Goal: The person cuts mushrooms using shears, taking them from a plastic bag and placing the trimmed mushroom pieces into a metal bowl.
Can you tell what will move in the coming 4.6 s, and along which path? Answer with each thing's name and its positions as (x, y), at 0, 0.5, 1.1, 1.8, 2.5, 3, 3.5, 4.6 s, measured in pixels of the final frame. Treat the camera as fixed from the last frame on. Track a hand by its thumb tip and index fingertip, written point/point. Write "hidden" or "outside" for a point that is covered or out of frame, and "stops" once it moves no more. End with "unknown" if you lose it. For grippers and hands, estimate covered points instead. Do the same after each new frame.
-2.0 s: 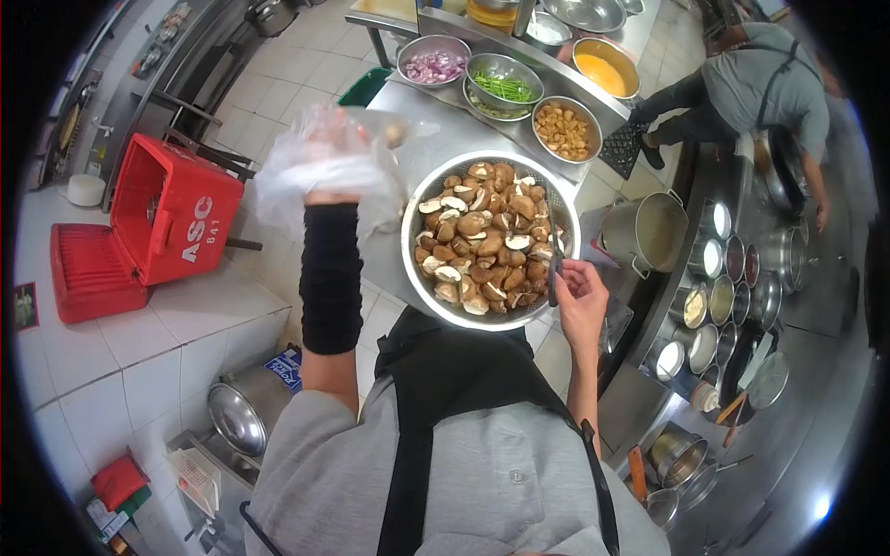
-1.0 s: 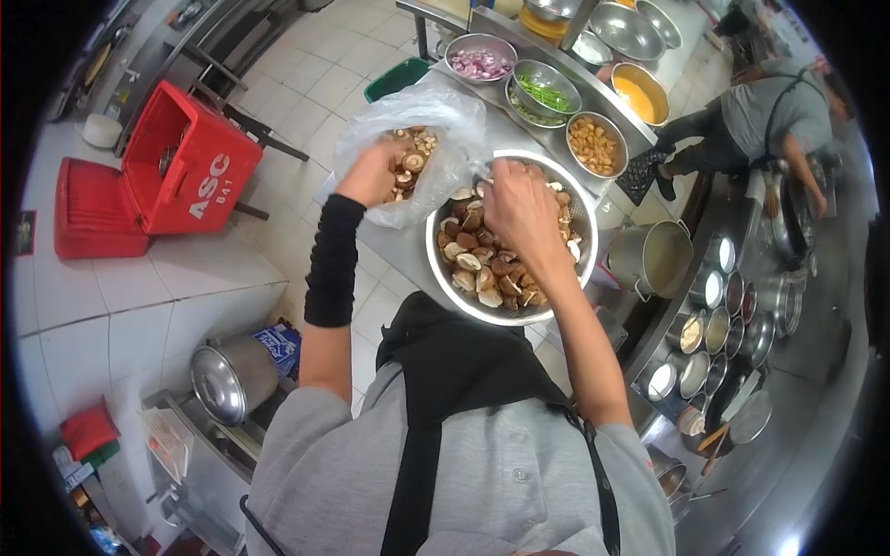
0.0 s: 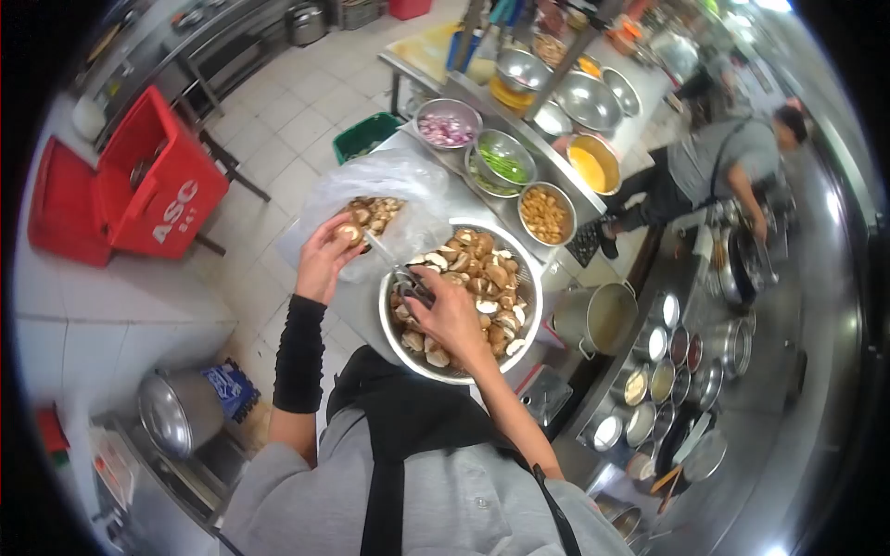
kitchen shears with dark handles: (399, 271) (394, 281) (387, 276) (445, 318) (521, 344) (515, 345) (401, 278) (397, 277)
brown shiitake mushroom: (348, 234) (345, 236) (350, 242) (421, 283) hidden hidden hidden hidden
left hand: (349, 234)/(349, 214) (340, 244)/(342, 225) (344, 248)/(354, 243) (417, 290)/(425, 287) (453, 311)/(467, 287) (365, 228)/(373, 220) (351, 224)/(362, 224) (354, 243)/(360, 237)
right hand: (409, 300)/(417, 271) (405, 310)/(408, 280) (400, 298)/(397, 269) (443, 344)/(452, 320) (515, 359)/(518, 341) (511, 365)/(520, 340) (411, 310)/(420, 280) (407, 303)/(411, 276)

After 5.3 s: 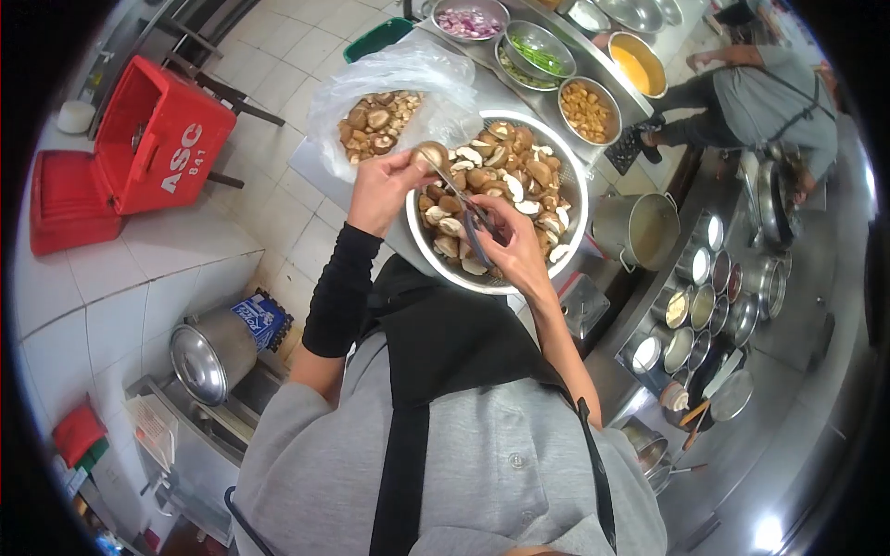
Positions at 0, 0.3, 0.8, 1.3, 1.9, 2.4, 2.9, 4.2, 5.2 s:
kitchen shears with dark handles: (466, 204) (504, 232) (569, 255) (576, 251) (444, 194) (410, 170) (459, 194) (578, 241) (469, 197)
brown shiitake mushroom: (430, 157) (485, 186) hidden hidden hidden hidden hidden hidden hidden
left hand: (425, 163)/(434, 156) (476, 192)/(486, 192) (514, 199)/(533, 168) (526, 206)/(542, 165) (384, 135)/(382, 125) (358, 138)/(364, 132) (380, 145)/(382, 137) (548, 193)/(560, 177) (385, 122)/(379, 113)
right hand: (465, 235)/(472, 207) (503, 257)/(507, 233) (562, 273)/(569, 253) (565, 267)/(577, 247) (455, 231)/(464, 195) (422, 200)/(427, 168) (462, 224)/(469, 197) (570, 252)/(581, 237) (476, 228)/(483, 195)

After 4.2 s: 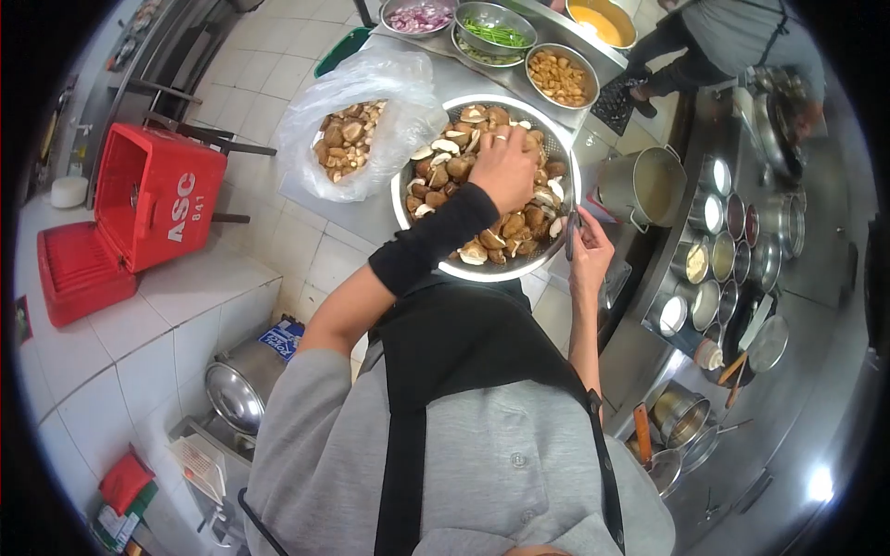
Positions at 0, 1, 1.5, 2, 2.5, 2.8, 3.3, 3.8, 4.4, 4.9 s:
kitchen shears with dark handles: (573, 211) (442, 190) (394, 182) (382, 187) (373, 190) (382, 186) (467, 210) (488, 230) (557, 223) (460, 205)
brown shiitake mushroom: hidden (341, 131) (339, 152) (343, 158) (337, 175) (326, 175) (433, 176) (455, 197) hidden hidden
left hand: (530, 168)/(539, 150) (354, 134)/(349, 127) (324, 160)/(329, 149) (328, 164)/(333, 154) (326, 179)/(329, 172) (314, 180)/(318, 169) (428, 181)/(438, 170) (451, 196)/(456, 183) (479, 206)/(476, 158) (338, 145)/(337, 131)
right hand: (566, 223)/(576, 206) (456, 220)/(457, 185) (415, 219)/(413, 180) (404, 222)/(405, 187) (392, 214)/(386, 186) (397, 209)/(395, 184) (476, 240)/(476, 212) (503, 261)/(499, 236) (555, 249)/(560, 224) (478, 244)/(477, 203)

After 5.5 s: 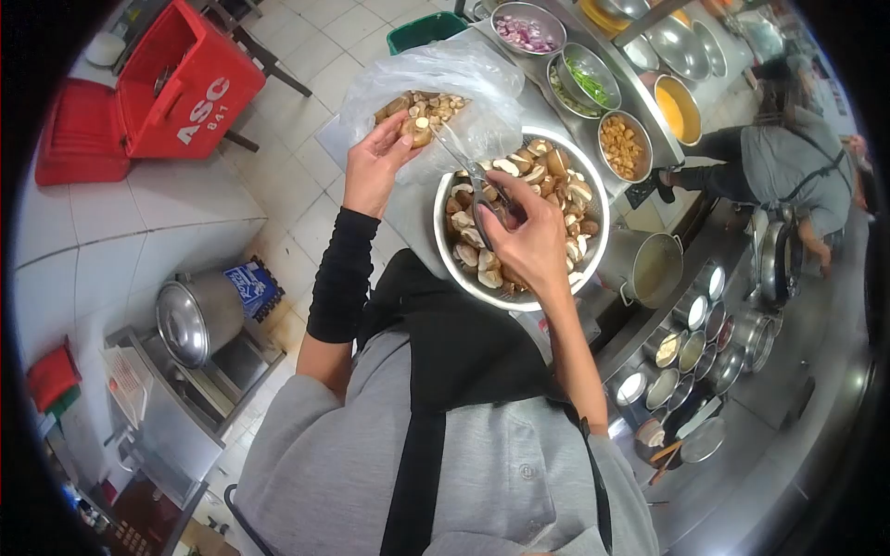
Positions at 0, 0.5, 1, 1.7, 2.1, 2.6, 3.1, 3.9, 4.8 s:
kitchen shears with dark handles: (474, 171) (458, 175) (471, 180) (534, 263) (585, 277) (578, 269) (470, 186) (443, 176) (533, 263)
brown shiitake mushroom: (417, 131) (414, 139) (401, 137) (510, 215) hidden hidden hidden hidden hidden
brown shiitake mushroom: hidden hidden hidden hidden hidden hidden (414, 127) (403, 142) (516, 223)
left hand: (408, 134)/(408, 117) (401, 137)/(409, 134) (392, 132)/(400, 128) (511, 215)/(517, 205) (556, 221)/(572, 186) (408, 129)/(413, 123) (405, 121)/(410, 116) (392, 135)/(396, 140) (513, 229)/(518, 225)
right hand: (488, 211)/(496, 180) (473, 209)/(478, 180) (480, 210)/(484, 186) (535, 287)/(539, 266) (578, 297)/(586, 276) (571, 288)/(583, 263) (478, 227)/(488, 194) (453, 197)/(455, 174) (533, 290)/(537, 266)

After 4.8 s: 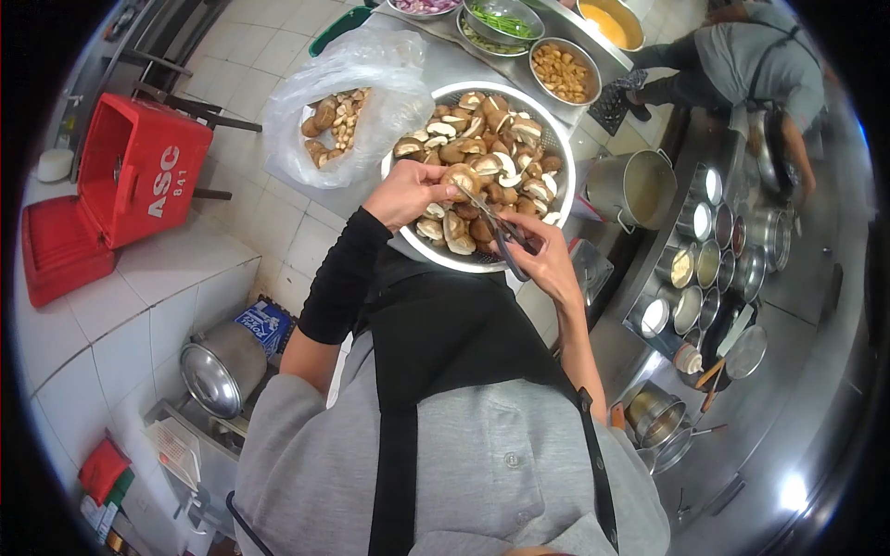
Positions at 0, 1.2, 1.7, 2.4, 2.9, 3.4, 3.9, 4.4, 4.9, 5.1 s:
kitchen shears with dark handles: (491, 217) (576, 203) (452, 193) (383, 165) (373, 170) (383, 162) (380, 167) (387, 141) (468, 197) (484, 207)
brown shiitake mushroom: hidden hidden hidden (334, 143) (335, 145) (334, 147) (339, 155) (323, 159) (429, 160) (455, 167)
left hand: (457, 190)/(464, 183) (413, 170)/(428, 152) (343, 163)/(336, 155) (320, 146)/(323, 131) (329, 152)/(331, 144) (321, 146)/(328, 148) (328, 153)/(335, 150) (313, 158)/(317, 155) (427, 168)/(435, 157) (447, 173)/(455, 169)
right hand: (497, 245)/(498, 219) (569, 230)/(577, 207) (472, 228)/(472, 190) (405, 198)/(404, 165) (391, 199)/(389, 165) (400, 188)/(402, 162) (397, 191)/(400, 166) (400, 167)/(408, 135) (485, 232)/(480, 201) (500, 234)/(496, 208)

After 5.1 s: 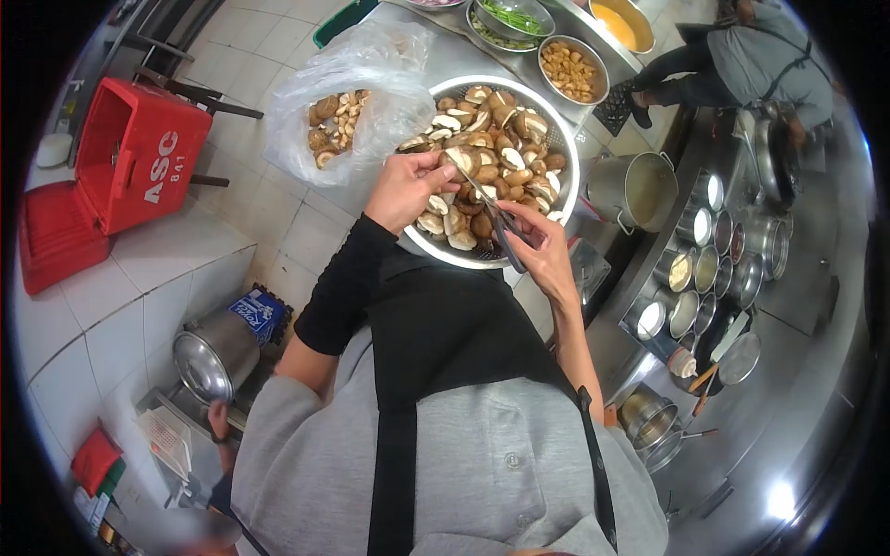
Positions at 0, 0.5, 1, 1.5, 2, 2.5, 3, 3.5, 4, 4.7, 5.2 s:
kitchen shears with dark handles: (488, 203) (534, 216) (563, 209) (402, 183) (388, 167) (373, 161) (381, 164) (387, 164) (373, 166) (378, 163) (440, 186)
brown shiitake mushroom: hidden hidden hidden hidden (326, 130) (329, 134) (323, 150) (328, 150) (319, 148) (326, 151) (387, 146)
left hand: (451, 167)/(459, 163) (467, 172)/(480, 150) (370, 141)/(381, 128) (326, 160)/(328, 152) (315, 127)/(320, 121) (315, 140)/(324, 133) (312, 151)/(318, 147) (315, 150)/(325, 153) (311, 151)/(314, 139) (316, 149)/(324, 138) (382, 154)/(390, 145)
right hand: (503, 231)/(499, 205) (539, 240)/(539, 214) (562, 236)/(566, 211) (426, 220)/(426, 183) (410, 201)/(411, 166) (394, 194)/(391, 157) (394, 189)/(395, 163) (402, 193)/(401, 160) (404, 195)/(392, 161) (400, 183)/(397, 157) (447, 222)/(454, 191)

